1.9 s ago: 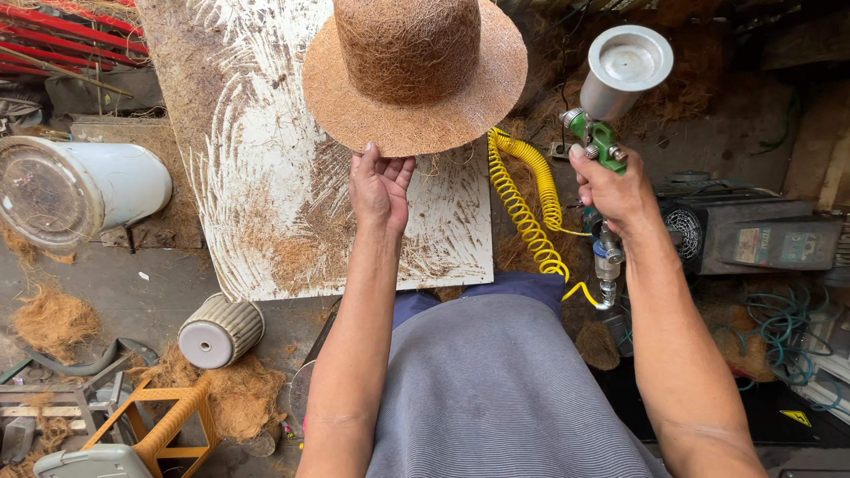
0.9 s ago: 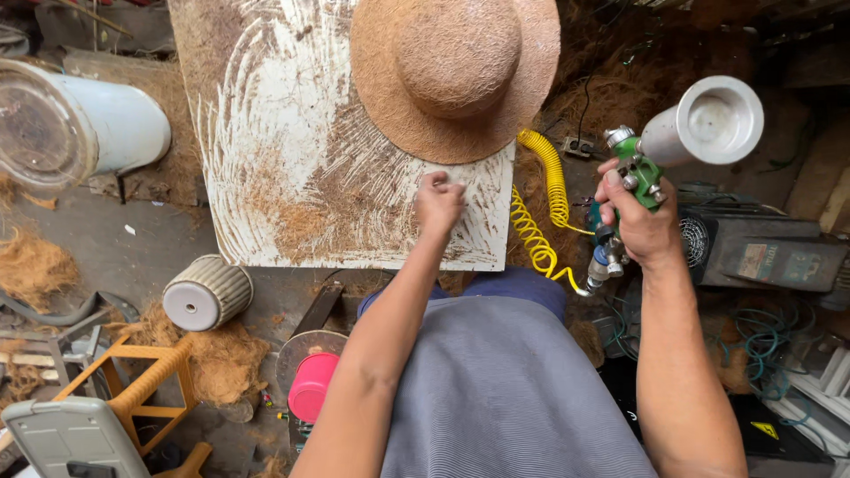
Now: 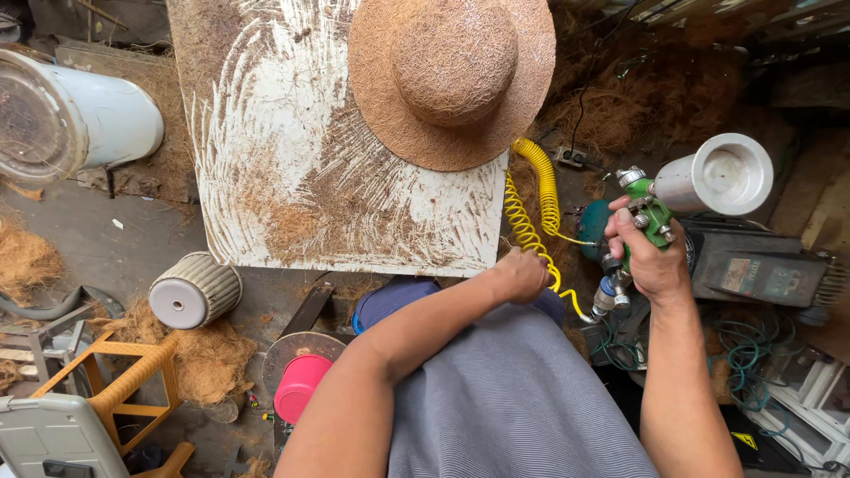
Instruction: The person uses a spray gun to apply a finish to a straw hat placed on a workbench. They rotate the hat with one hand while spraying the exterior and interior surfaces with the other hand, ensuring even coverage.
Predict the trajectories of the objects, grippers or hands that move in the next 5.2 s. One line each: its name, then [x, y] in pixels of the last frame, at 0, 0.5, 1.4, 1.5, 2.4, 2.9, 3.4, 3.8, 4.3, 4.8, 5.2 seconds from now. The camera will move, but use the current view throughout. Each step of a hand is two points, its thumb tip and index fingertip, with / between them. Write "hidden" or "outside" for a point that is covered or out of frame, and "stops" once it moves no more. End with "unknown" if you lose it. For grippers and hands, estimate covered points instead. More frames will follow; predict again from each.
brown straw hat: [452, 69] [452, 69] [452, 69] [452, 69] [450, 65] [451, 61] [453, 53] [443, 46] stops
green spray gun with metal cup: [651, 210] [646, 217] [622, 214] [621, 212] [604, 210] [586, 219] [604, 209] [569, 174] [529, 144] [536, 116] [512, 125]
left hand: [537, 281]/[538, 284] [464, 181]/[468, 182] [465, 182]/[468, 180] [471, 187]/[476, 188] [414, 155]/[389, 155] [412, 144]/[388, 155] [399, 133]/[390, 118] [387, 121]/[376, 104] [384, 127]/[373, 111] stops
right hand: [619, 207]/[613, 206] [616, 216]/[611, 212] [581, 211]/[578, 234] [580, 211]/[577, 234] [565, 210]/[561, 230] [546, 216]/[549, 248] [565, 211]/[560, 229] [524, 186]/[526, 206] [489, 162]/[497, 182] [500, 133]/[503, 158] [484, 145]/[487, 166]

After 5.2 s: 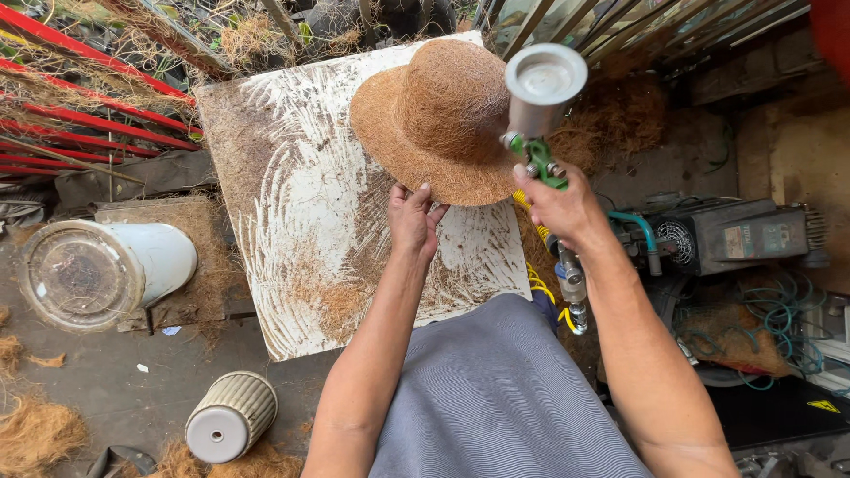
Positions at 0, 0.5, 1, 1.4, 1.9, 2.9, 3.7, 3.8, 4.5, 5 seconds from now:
brown straw hat: [442, 123] [441, 120] [444, 118] [442, 119] [443, 121] [442, 128] [427, 109] [427, 129] [440, 125] [439, 127]
green spray gun with metal cup: [538, 149] [541, 178] [559, 194] [542, 214] [571, 205] [557, 239] [620, 231] [601, 231] [570, 195] [566, 181]
left hand: [424, 189]/[411, 180] [423, 187]/[409, 178] [421, 183]/[409, 176] [420, 183]/[408, 177] [417, 187]/[406, 183] [403, 169]/[402, 173] [433, 174]/[420, 166] [415, 174]/[420, 172] [420, 191]/[412, 184] [420, 192]/[413, 187]
right hand: [522, 168]/[526, 185] [521, 198]/[529, 211] [538, 211]/[545, 224] [527, 235]/[540, 248] [552, 224]/[560, 235] [534, 253]/[543, 267] [583, 233]/[580, 235] [567, 235]/[568, 240] [545, 205]/[550, 217] [543, 200]/[547, 209]

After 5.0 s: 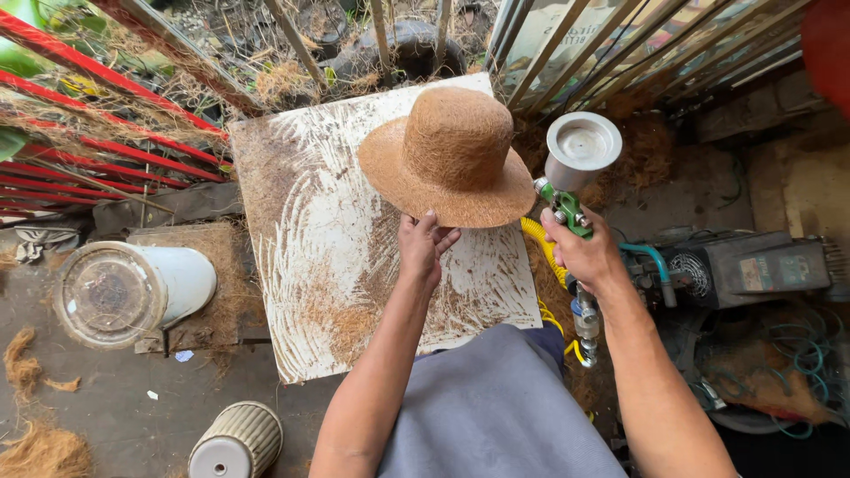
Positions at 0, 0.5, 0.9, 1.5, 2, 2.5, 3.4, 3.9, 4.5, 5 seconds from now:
green spray gun with metal cup: [567, 200] [565, 194] [552, 188] [542, 182] [506, 196] [517, 205] [532, 216] [551, 216] [539, 228] [567, 213]
left hand: [430, 215]/[424, 211] [432, 225]/[425, 221] [436, 228]/[429, 223] [435, 236]/[431, 229] [441, 236]/[436, 225] [443, 231]/[436, 220] [439, 223]/[433, 217] [437, 220]/[431, 215] [431, 221]/[427, 214] [429, 223]/[425, 220]
right hand: [545, 219]/[550, 228] [542, 209]/[547, 225] [533, 208]/[541, 223] [524, 200]/[532, 216] [494, 217]/[506, 232] [504, 218]/[519, 236] [519, 232]/[528, 245] [531, 229]/[545, 245] [527, 242]/[539, 259] [548, 227]/[562, 245]

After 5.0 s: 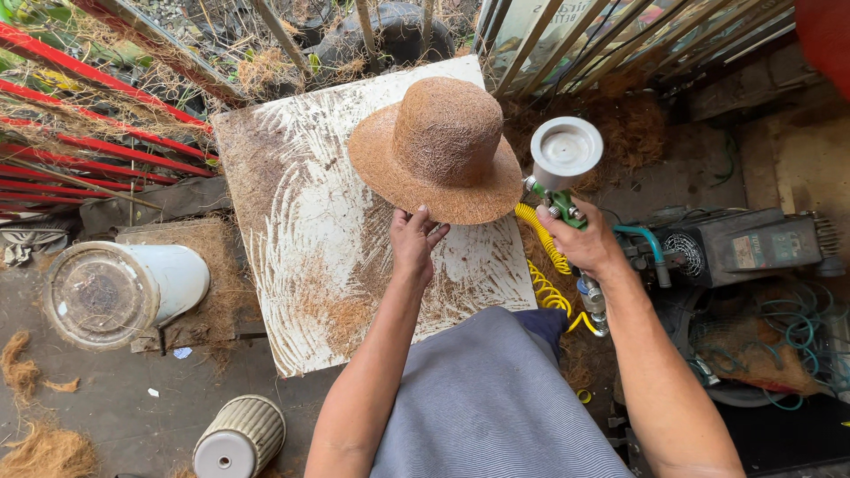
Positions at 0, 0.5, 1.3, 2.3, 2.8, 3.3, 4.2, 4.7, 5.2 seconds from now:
brown straw hat: [437, 150] [437, 151] [435, 152] [442, 154] [444, 155] [446, 155] [453, 137] [428, 121] [428, 155]
green spray gun with metal cup: [559, 197] [543, 212] [540, 227] [589, 199] [573, 217] [570, 218] [616, 209] [615, 209] [589, 199]
left hand: [421, 212]/[416, 208] [420, 211]/[416, 207] [416, 215]/[411, 214] [410, 222]/[407, 222] [415, 223]/[412, 220] [418, 221]/[415, 221] [402, 156]/[393, 149] [405, 189]/[386, 177] [413, 220]/[415, 224]
right hand: [540, 212]/[555, 230] [530, 229]/[545, 245] [531, 247]/[542, 260] [575, 216]/[586, 229] [568, 237]/[579, 244] [566, 236]/[578, 248] [598, 223]/[603, 231] [592, 222]/[598, 232] [572, 212]/[576, 221]

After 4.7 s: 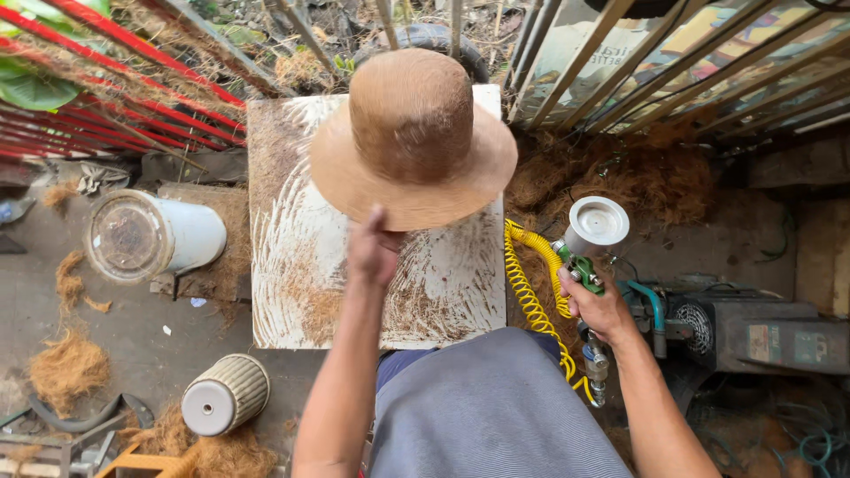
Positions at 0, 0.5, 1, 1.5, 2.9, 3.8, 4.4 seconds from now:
brown straw hat: [413, 139] [419, 170] [427, 166] stops
green spray gun with metal cup: [582, 263] [552, 247] [544, 225] [523, 228] [554, 233] [525, 240] [522, 230]
left hand: [376, 199]/[366, 183] [391, 228]/[395, 232] [408, 230]/[403, 226] [409, 230]/[402, 229] [407, 230]/[399, 234] [412, 227]/[400, 230] [420, 224]/[408, 219]
right hand: [556, 270]/[562, 281] [532, 256]/[537, 266] [527, 239]/[531, 248] [510, 244]/[524, 256] [538, 251]/[553, 266] [510, 255]/[529, 270] [505, 242]/[518, 256]

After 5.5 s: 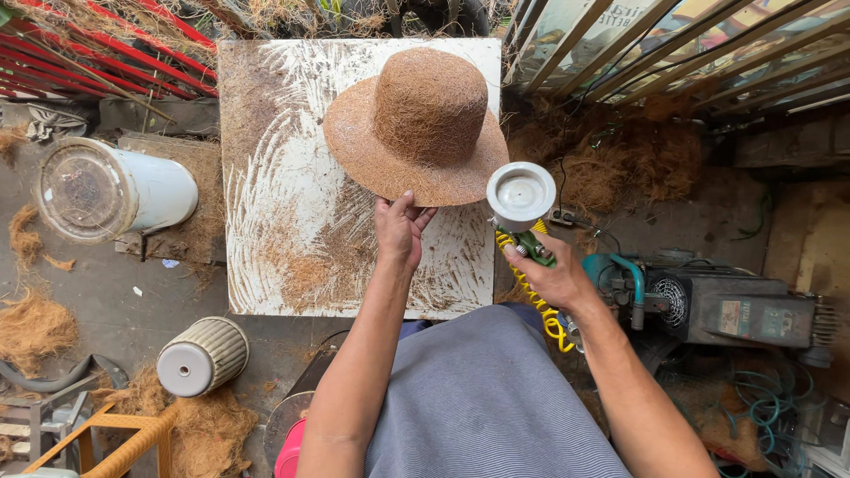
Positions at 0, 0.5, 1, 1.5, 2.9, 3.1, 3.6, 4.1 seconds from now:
brown straw hat: [418, 127] [419, 127] [422, 131] [430, 110] [418, 151] stops
green spray gun with metal cup: [525, 236] [555, 221] [577, 203] [572, 199] [519, 189] [511, 188] [536, 172] [509, 171]
left hand: [408, 195]/[395, 191] [407, 194]/[391, 195] [368, 169]/[381, 169] [387, 136]/[381, 133] [391, 208]/[389, 214] [391, 208]/[385, 205] [376, 203]/[377, 198] [377, 202]/[367, 185]
right hand: [504, 247]/[522, 266] [537, 234]/[549, 251] [548, 215]/[554, 223] [544, 209]/[548, 215] [499, 205]/[510, 223] [491, 203]/[503, 220] [512, 186]/[520, 203] [487, 188]/[496, 204]

